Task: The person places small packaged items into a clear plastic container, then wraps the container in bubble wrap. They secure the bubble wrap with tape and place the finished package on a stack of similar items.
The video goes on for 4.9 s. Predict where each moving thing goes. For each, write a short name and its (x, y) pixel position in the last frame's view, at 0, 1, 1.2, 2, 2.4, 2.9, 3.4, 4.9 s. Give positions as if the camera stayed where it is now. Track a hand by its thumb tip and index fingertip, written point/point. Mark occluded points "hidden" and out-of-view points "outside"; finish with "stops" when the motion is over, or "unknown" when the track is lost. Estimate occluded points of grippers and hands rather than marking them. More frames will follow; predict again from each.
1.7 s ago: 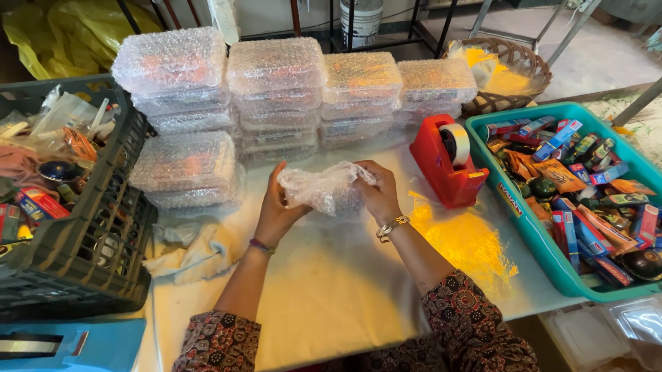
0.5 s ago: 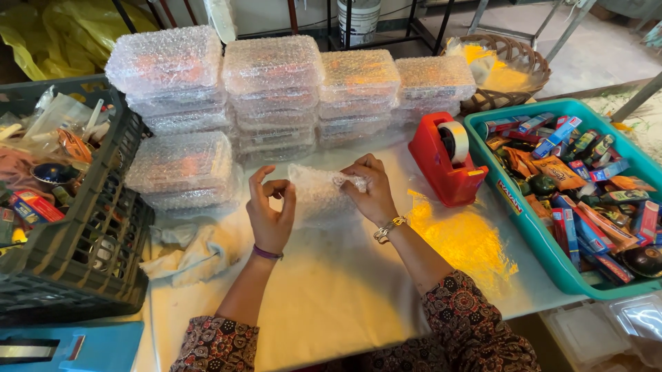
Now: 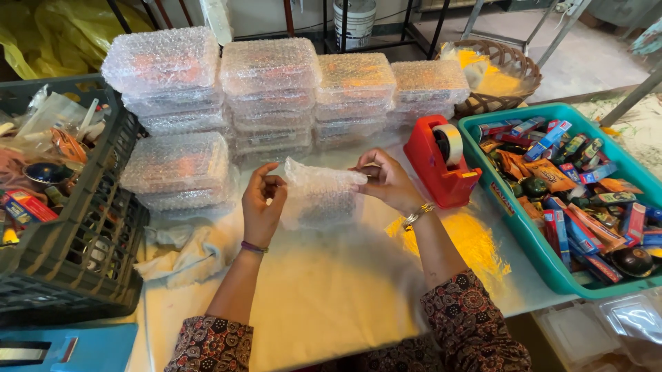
bubble-wrapped clear plastic container: (322, 194) (322, 205) (320, 205) (322, 201) (320, 198) (322, 198) (321, 198) (296, 171)
left hand: (286, 187)/(276, 165) (296, 205)/(306, 188) (291, 198)/(301, 187) (288, 207)/(301, 187) (288, 203)/(300, 187) (289, 201)/(297, 187) (297, 203)/(299, 196) (294, 206)/(296, 182)
right hand: (355, 189)/(360, 162) (354, 196)/(339, 185) (353, 190)/(342, 184) (354, 180)/(342, 174) (345, 192)/(333, 188) (343, 193)/(345, 184) (335, 191)/(340, 187) (417, 148)/(425, 140)

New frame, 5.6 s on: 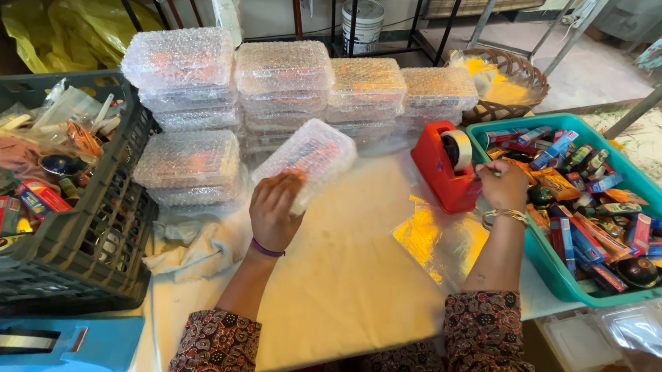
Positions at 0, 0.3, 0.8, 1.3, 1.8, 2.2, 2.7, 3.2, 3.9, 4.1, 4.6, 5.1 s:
bubble-wrapped clear plastic container: (306, 163) (306, 164) (298, 160) (302, 164) (333, 178) (337, 183) (346, 193) (336, 187) (327, 176) (324, 168) (327, 170) (308, 166)
left hand: (299, 202)/(301, 178) (302, 192)/(284, 169) (297, 183)/(276, 167) (302, 188)/(281, 171) (328, 201)/(312, 182) (332, 206)/(320, 186) (335, 214)/(326, 193) (327, 203)/(316, 185) (322, 202)/(303, 182) (308, 207)/(307, 181) (302, 207)/(313, 186) (308, 191)/(286, 176)
right hand: (479, 167)/(483, 169) (484, 162)/(484, 165) (486, 185)/(496, 174) (477, 179)/(491, 173) (363, 174)/(379, 169) (365, 175)/(389, 170) (377, 192)/(373, 158) (350, 191)/(362, 152) (431, 156)/(443, 145) (487, 175)/(500, 177) (477, 175)/(480, 174) (487, 170)/(486, 171)

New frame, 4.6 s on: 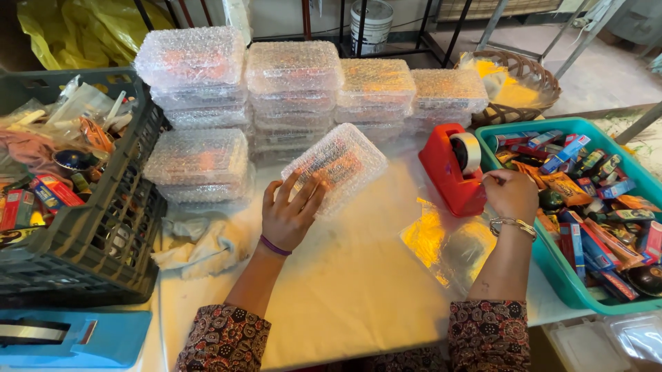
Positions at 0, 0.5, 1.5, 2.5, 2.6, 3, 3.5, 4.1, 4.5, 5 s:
bubble-wrapped clear plastic container: (335, 168) (316, 165) (335, 171) (348, 176) (345, 173) (344, 176) (347, 153) (342, 221) (351, 169) (352, 160)
left hand: (309, 205)/(321, 184) (316, 190)/(294, 175) (321, 190)/(315, 185) (338, 204)/(333, 193) (335, 203)/(328, 190) (314, 207)/(325, 186) (284, 178)/(300, 174) (319, 191)/(303, 170) (322, 193)/(319, 181) (299, 188)/(300, 179)
right hand: (485, 176)/(488, 175) (495, 171)/(494, 172) (397, 176)/(397, 171) (347, 192)/(377, 186) (351, 198)/(375, 188) (404, 164)/(378, 174) (372, 178)/(371, 161) (363, 199)/(355, 170) (395, 166)/(398, 157) (381, 168)/(387, 157)

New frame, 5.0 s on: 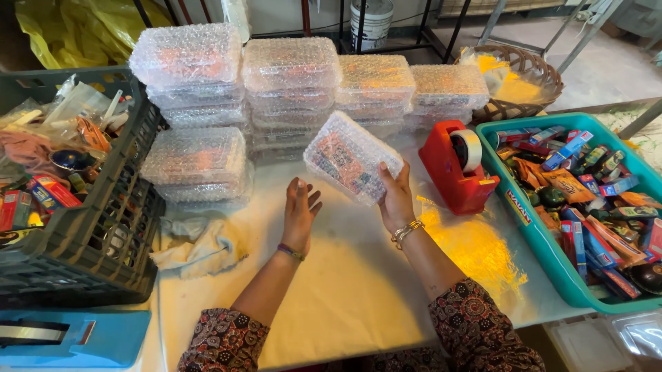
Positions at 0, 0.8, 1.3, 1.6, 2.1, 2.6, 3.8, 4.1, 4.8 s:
bubble-wrapped clear plastic container: (353, 158) (357, 165) (342, 172) (333, 176) (318, 190) (348, 209) (334, 184) (250, 153) (188, 150)
left hand: (300, 186)/(302, 177) (320, 204)/(321, 185) (306, 190)/(307, 186) (296, 191)/(301, 177) (295, 183)/(268, 162) (314, 193)/(306, 172) (304, 187)/(297, 178) (210, 163)/(207, 164) (203, 149)/(146, 135)
right hand: (382, 166)/(388, 154) (396, 161)/(374, 158) (374, 170)/(370, 165) (365, 175)/(371, 163) (365, 185)/(360, 169) (368, 181)/(362, 170) (377, 172)/(370, 158) (360, 192)/(367, 160) (332, 213)/(336, 179)

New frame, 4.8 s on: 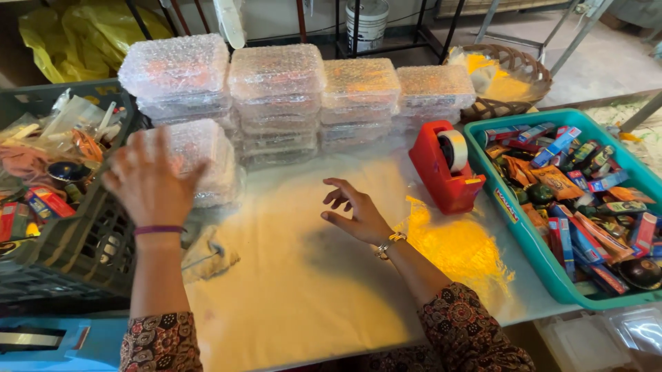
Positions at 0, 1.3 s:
left hand: (198, 156)/(142, 144) (240, 158)/(215, 122)
right hand: (324, 215)/(328, 182) (315, 232)/(310, 212)

